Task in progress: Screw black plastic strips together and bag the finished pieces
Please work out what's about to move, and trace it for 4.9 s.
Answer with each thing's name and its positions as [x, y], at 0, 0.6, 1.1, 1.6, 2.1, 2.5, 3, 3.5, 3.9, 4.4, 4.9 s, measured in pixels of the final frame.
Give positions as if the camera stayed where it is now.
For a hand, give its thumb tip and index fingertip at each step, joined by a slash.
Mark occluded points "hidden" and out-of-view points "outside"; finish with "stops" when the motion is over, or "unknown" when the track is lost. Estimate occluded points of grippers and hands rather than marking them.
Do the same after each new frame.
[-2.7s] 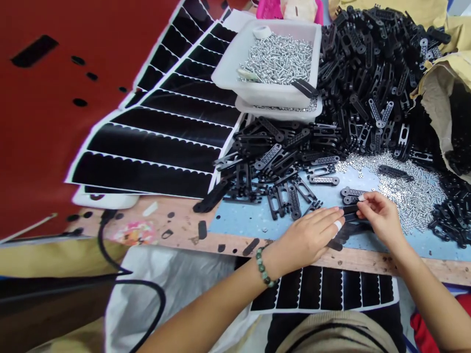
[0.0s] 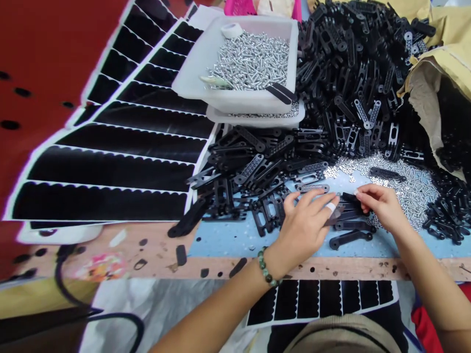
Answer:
bunch of assembled black plastic strips: [352, 220] [353, 220] [352, 223] [349, 229] [357, 233] [351, 255] [347, 230] [349, 241] [347, 230] stops
left hand: [327, 216]/[341, 203] [329, 218]/[345, 203] [354, 250]/[350, 202] [350, 250]/[344, 203] [348, 244]/[352, 206] [359, 252]/[365, 234] [352, 244]/[349, 212] [332, 236]/[327, 203] [337, 283]/[353, 261] [338, 285]/[351, 264] [344, 281]/[352, 259]
right hand: [357, 195]/[355, 198] [352, 195]/[353, 199] [355, 212]/[346, 201] [361, 230]/[351, 211] [375, 229]/[362, 208] [371, 238]/[355, 227] [355, 202]/[353, 208] [366, 232]/[364, 224] [361, 242]/[359, 245] [361, 242]/[359, 244] [358, 243]/[360, 232]

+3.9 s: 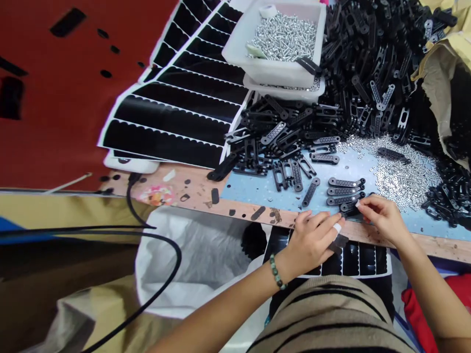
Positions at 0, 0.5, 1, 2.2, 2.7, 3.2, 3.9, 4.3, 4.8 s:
left hand: [334, 239]/[350, 220] [334, 241]/[347, 224] [340, 237]/[349, 220] [344, 227]/[354, 210] [339, 226]/[353, 212] [326, 226]/[334, 208] [330, 230]/[336, 209] [332, 232]/[338, 217] [330, 217]/[335, 200]
right hand: [358, 206]/[357, 210] [358, 208]/[357, 211] [355, 209]/[358, 202] [360, 199]/[359, 199] [351, 215]/[350, 200] [348, 200]/[348, 200] [343, 200]/[343, 200] [331, 234]/[324, 233] [344, 189]/[345, 192]

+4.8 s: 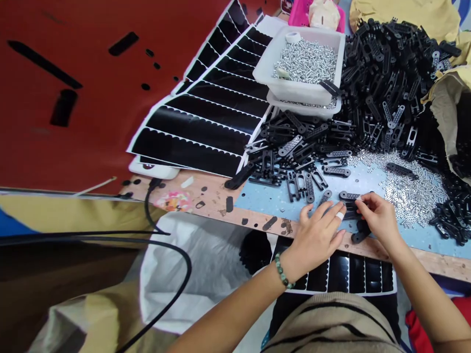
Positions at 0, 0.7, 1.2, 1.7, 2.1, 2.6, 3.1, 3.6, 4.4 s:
bunch of assembled black plastic strips: [354, 212] [356, 214] [364, 205] [364, 205] [364, 205] [364, 205] [358, 213] [357, 215] [360, 217]
left hand: [342, 229]/[348, 212] [342, 224]/[351, 210] [354, 233]/[369, 218] [381, 277]/[391, 265] [405, 278]/[408, 280] [381, 262]/[386, 234] [345, 215]/[350, 203] [345, 214]/[351, 201] [359, 228]/[362, 201]
right hand: [356, 202]/[356, 204] [361, 202]/[363, 200] [416, 264]/[410, 258] [390, 241]/[387, 242] [425, 280]/[417, 276] [406, 253]/[405, 256] [358, 192]/[358, 195] [354, 191]/[355, 195] [363, 223]/[359, 204]

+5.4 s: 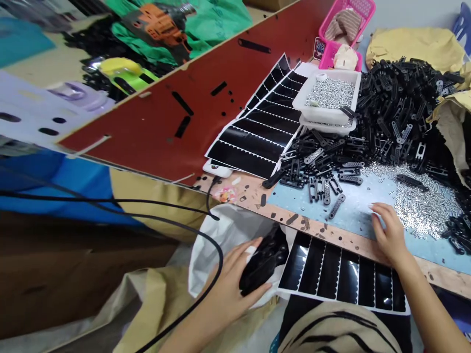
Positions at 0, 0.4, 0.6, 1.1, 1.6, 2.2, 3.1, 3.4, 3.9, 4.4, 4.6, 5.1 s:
black plastic strip: [336, 206] [339, 210] [349, 203] [377, 200] [389, 199] [400, 208] [385, 213] [380, 213] stops
black plastic strip: [411, 182] [411, 182] [411, 182] [411, 182] [411, 182] [411, 182] [411, 182] [403, 177] [379, 187] [379, 188] [380, 193] [379, 204]
left hand: [267, 281]/[263, 244] [324, 227]/[322, 206] [357, 199]/[359, 194] [386, 199]/[384, 196] [393, 205]/[392, 204] [402, 214]/[392, 215] [378, 214]/[381, 215] [386, 206]/[397, 190] [378, 191]/[381, 189] [377, 190]/[381, 188] [379, 195]/[384, 197] [376, 204]/[381, 206]
right hand: [375, 217]/[367, 208] [342, 213]/[337, 207] [377, 199]/[373, 194] [456, 190]/[453, 193] [445, 193]/[434, 186] [409, 207]/[401, 207] [393, 217]/[388, 213] [410, 182]/[407, 176] [428, 198]/[424, 193] [389, 199]/[391, 196] [391, 204]/[385, 201] [404, 182]/[402, 178]

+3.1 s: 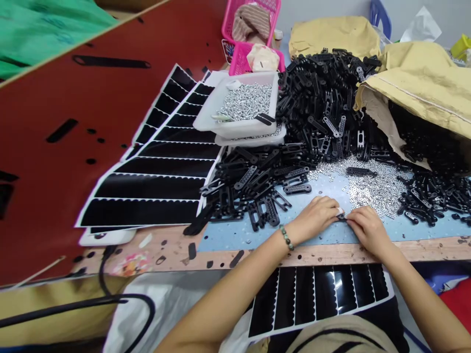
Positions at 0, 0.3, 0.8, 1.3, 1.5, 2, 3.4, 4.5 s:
black plastic strip: [361, 172] [355, 171] [331, 190] [331, 191] [334, 196] [335, 209] [330, 212] [330, 212]
black plastic strip: hidden hidden hidden hidden hidden hidden [349, 172] [341, 185]
left hand: [338, 219]/[342, 217] [339, 210]/[346, 190] [330, 195]/[334, 192] [331, 194]/[334, 190] [335, 198]/[340, 199] [333, 209]/[339, 209] [355, 177]/[349, 184] [348, 189]/[344, 191]
right hand: [352, 217]/[347, 214] [362, 175]/[358, 169] [379, 187]/[375, 182] [345, 200]/[347, 195] [348, 204]/[342, 202] [354, 178]/[353, 173] [407, 144]/[406, 141] [349, 180]/[356, 181]

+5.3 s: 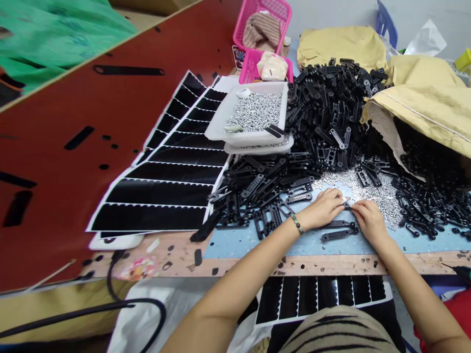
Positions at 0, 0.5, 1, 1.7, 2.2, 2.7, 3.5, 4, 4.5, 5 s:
black plastic strip: [362, 177] [361, 179] [351, 190] [350, 192] [340, 188] [340, 201] [339, 206] stops
black plastic strip: hidden hidden hidden hidden hidden hidden [355, 177] [354, 180] [341, 188] [337, 192]
left hand: [344, 207]/[350, 205] [343, 207]/[348, 194] [356, 197]/[354, 191] [352, 195]/[348, 199] [345, 190]/[345, 191] [339, 200]/[344, 201] [364, 177]/[365, 178] [357, 186]/[357, 185] [345, 190]/[341, 192] [341, 194]/[343, 192]
right hand: [355, 212]/[349, 210] [364, 188]/[360, 184] [394, 182]/[391, 178] [356, 192]/[353, 190] [354, 195]/[356, 196] [350, 206]/[345, 203] [377, 186]/[369, 186] [372, 186]/[367, 181] [354, 193]/[352, 187] [355, 200]/[353, 198]

